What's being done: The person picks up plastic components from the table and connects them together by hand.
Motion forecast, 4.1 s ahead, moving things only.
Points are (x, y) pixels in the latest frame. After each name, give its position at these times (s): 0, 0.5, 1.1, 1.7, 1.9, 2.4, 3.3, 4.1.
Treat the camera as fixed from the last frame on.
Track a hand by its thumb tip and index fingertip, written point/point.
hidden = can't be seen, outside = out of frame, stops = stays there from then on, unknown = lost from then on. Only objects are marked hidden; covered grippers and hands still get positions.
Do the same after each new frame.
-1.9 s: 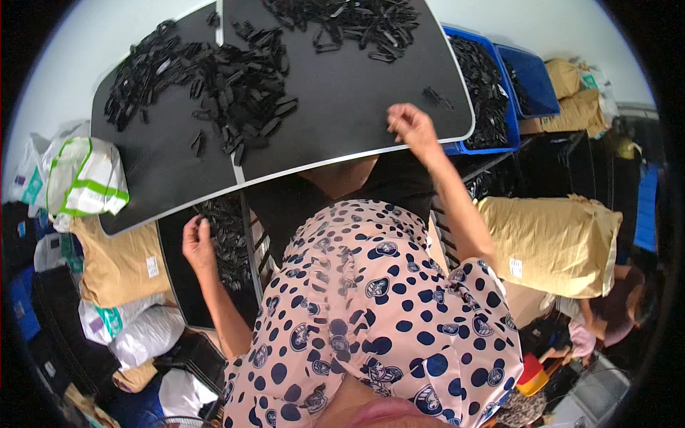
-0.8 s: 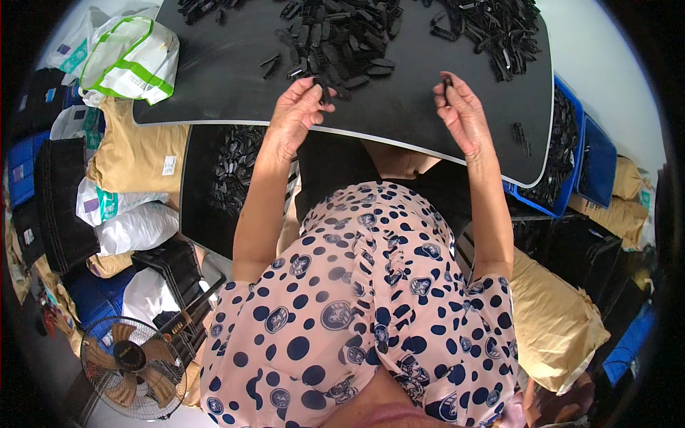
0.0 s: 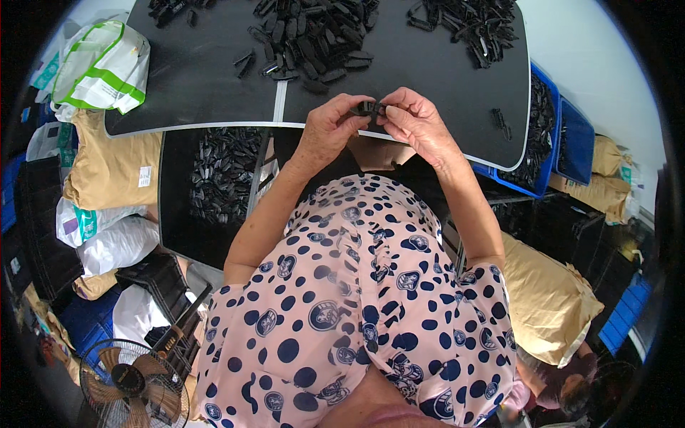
black oval plastic shell: (364, 108) (367, 124) (371, 123) (365, 124) (356, 127) (365, 128) (374, 122) (364, 143)
black plastic clip lever: (381, 109) (379, 125) (383, 125) (370, 129) (362, 133) (371, 133) (382, 119) (366, 152)
left hand: (365, 119)/(369, 102) (365, 131)/(372, 111) (373, 131)/(378, 116) (375, 128)/(386, 124) (361, 128)/(375, 127) (361, 124)/(380, 123) (363, 133)/(363, 118) (367, 149)/(369, 139)
right hand: (389, 108)/(384, 104) (387, 122)/(384, 122) (391, 123)/(380, 122) (380, 128)/(365, 144) (368, 132)/(353, 146) (364, 140)/(358, 128) (376, 131)/(373, 119) (368, 158)/(360, 150)

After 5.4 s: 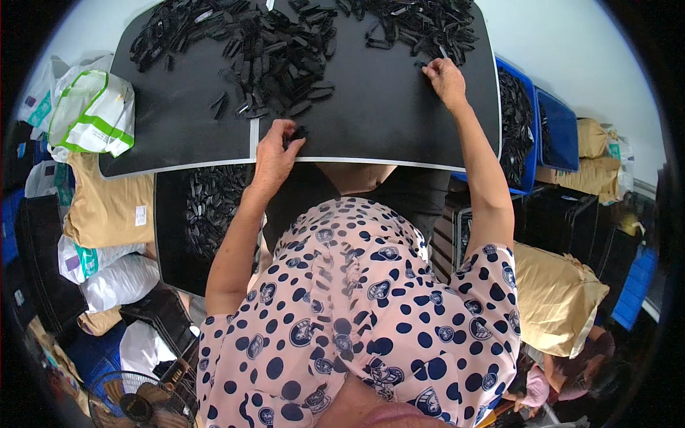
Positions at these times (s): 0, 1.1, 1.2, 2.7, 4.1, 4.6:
black oval plastic shell: (296, 134) (331, 153) (332, 154) (242, 176) hidden hidden
black plastic clip lever: (422, 65) (344, 153) (344, 155) (246, 177) hidden hidden
black oval plastic shell: hidden hidden hidden hidden (306, 124) (323, 128)
black plastic clip lever: hidden hidden hidden hidden (350, 112) (342, 125)
left hand: (301, 139)/(295, 131) (330, 158)/(331, 144) (330, 160)/(331, 146) (238, 178)/(241, 168) (299, 126)/(305, 111) (327, 138)/(328, 123)
right hand: (426, 70)/(433, 65) (348, 150)/(346, 150) (348, 151)/(347, 151) (318, 150)/(318, 141) (349, 116)/(346, 105) (350, 120)/(345, 115)

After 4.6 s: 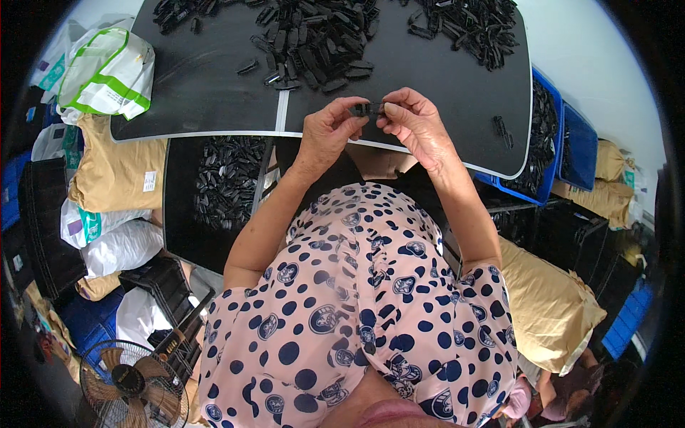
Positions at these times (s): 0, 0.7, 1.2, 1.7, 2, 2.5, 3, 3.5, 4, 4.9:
black oval plastic shell: (360, 109) (368, 130) (356, 113) hidden hidden hidden hidden hidden hidden hidden
black plastic clip lever: (381, 109) (380, 133) (364, 123) hidden hidden hidden hidden hidden hidden hidden
black oval plastic shell: hidden hidden hidden hidden (290, 86) (364, 92) (372, 105) (371, 120) (372, 133) hidden
black plastic clip lever: hidden hidden hidden (421, 28) (429, 40) (413, 87) (391, 105) (384, 119) (386, 136) hidden
left hand: (363, 120)/(365, 105) (367, 137)/(367, 124) (358, 120)/(368, 109) (282, 101)/(284, 89) (293, 93)/(288, 81) (363, 101)/(366, 83) (372, 113)/(374, 96) (368, 126)/(371, 110) (372, 141)/(371, 129) (217, 154)/(205, 143)
right hand: (391, 105)/(385, 100) (380, 130)/(382, 134) (373, 117)/(354, 136) (431, 37)/(425, 21) (427, 49)/(422, 29) (420, 91)/(419, 79) (399, 106)/(399, 94) (390, 118)/(391, 112) (383, 129)/(379, 131) (457, 35)/(470, 33)

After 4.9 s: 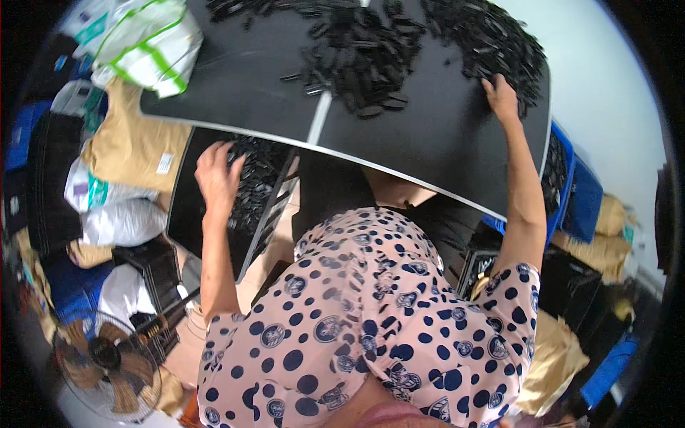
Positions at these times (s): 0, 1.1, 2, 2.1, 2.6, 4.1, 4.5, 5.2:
black oval plastic shell: (290, 77) (377, 124) (403, 145) (402, 149) (400, 160) hidden hidden hidden
black plastic clip lever: (492, 82) (432, 126) (413, 151) (413, 154) (408, 165) hidden hidden hidden
black oval plastic shell: hidden hidden hidden hidden hidden (311, 92) (313, 95) (342, 109)
black plastic clip lever: hidden (455, 88) (455, 88) (455, 88) (455, 88) (455, 88) (455, 92) (472, 111)
left hand: (241, 158)/(231, 145) (373, 131)/(377, 120) (398, 156)/(404, 142) (397, 158)/(403, 144) (394, 168)/(398, 154) (307, 90)/(304, 88) (310, 105)/(306, 98) (351, 119)/(350, 103)
right hand: (481, 79)/(493, 78) (442, 121)/(438, 94) (421, 150)/(417, 146) (419, 152)/(415, 150) (417, 158)/(412, 156) (451, 95)/(462, 92) (453, 103)/(464, 102) (467, 102)/(470, 101)

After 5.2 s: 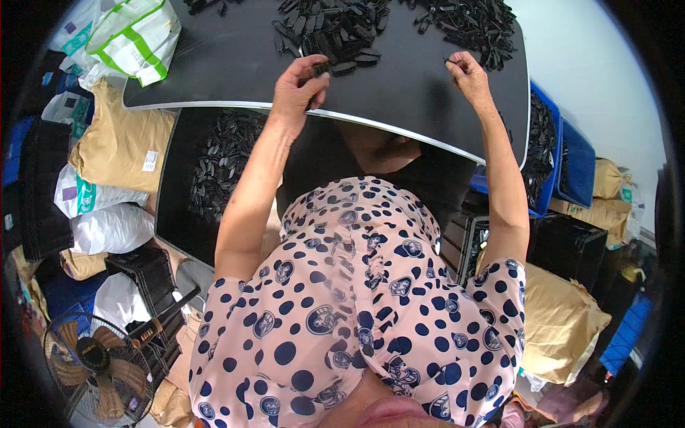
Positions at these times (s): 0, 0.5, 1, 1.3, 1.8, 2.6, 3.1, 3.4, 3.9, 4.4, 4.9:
black oval plastic shell: (319, 68) (387, 127) (395, 151) (396, 161) (381, 148) (284, 131) hidden hidden hidden hidden hidden
black plastic clip lever: (451, 62) (422, 185) (419, 211) (408, 213) (382, 217) (283, 158) hidden hidden hidden hidden hidden
black oval plastic shell: hidden hidden hidden hidden hidden hidden hidden hidden (261, 33) (277, 44) (399, 86)
black plastic clip lever: hidden (456, 63) (456, 63) (456, 63) (456, 63) (456, 63) (456, 63) (451, 55) (448, 75) (423, 86) (430, 147)
left hand: (329, 78)/(327, 63) (386, 139)/(393, 119) (393, 158)/(399, 141) (397, 170)/(398, 156) (376, 153)/(383, 140) (283, 135)/(303, 128) (224, 114)/(216, 106) (288, 47)/(284, 41) (265, 30)/(262, 27) (284, 50)/(276, 36) (391, 91)/(391, 86)
right hand: (447, 65)/(451, 64) (413, 133)/(407, 120) (412, 150)/(411, 148) (407, 161)/(409, 162) (392, 150)/(362, 159) (294, 141)/(296, 155) (453, 66)/(457, 55) (465, 59)/(449, 43) (448, 73)/(454, 70) (420, 83)/(419, 73) (420, 99)/(416, 83)

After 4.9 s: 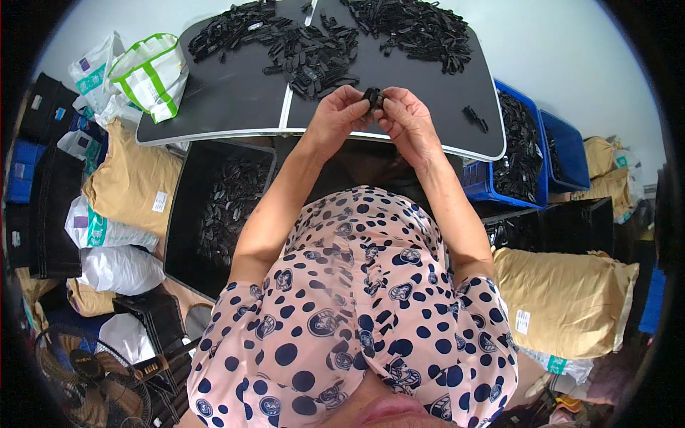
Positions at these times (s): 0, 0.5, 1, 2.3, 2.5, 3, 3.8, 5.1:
black oval plastic shell: (370, 96) (384, 113) (384, 123) (386, 159) (386, 166) (371, 127) hidden hidden
black plastic clip lever: (379, 101) (403, 132) (412, 129) (386, 165) (385, 170) (367, 127) hidden hidden
black oval plastic shell: hidden hidden hidden hidden hidden hidden (334, 95) (372, 109)
black plastic clip lever: hidden hidden hidden hidden hidden hidden (412, 55) (384, 108)
left hand: (364, 100)/(365, 98) (384, 129)/(383, 105) (383, 134)/(383, 118) (386, 167)/(385, 152) (384, 173)/(385, 158) (366, 128)/(376, 128) (334, 102)/(328, 93) (373, 117)/(374, 99)
right hand: (389, 102)/(385, 91) (410, 122)/(402, 102) (416, 127)/(406, 116) (401, 158)/(398, 160) (399, 165)/(398, 166) (382, 124)/(362, 142) (422, 63)/(414, 55) (393, 105)/(393, 98)

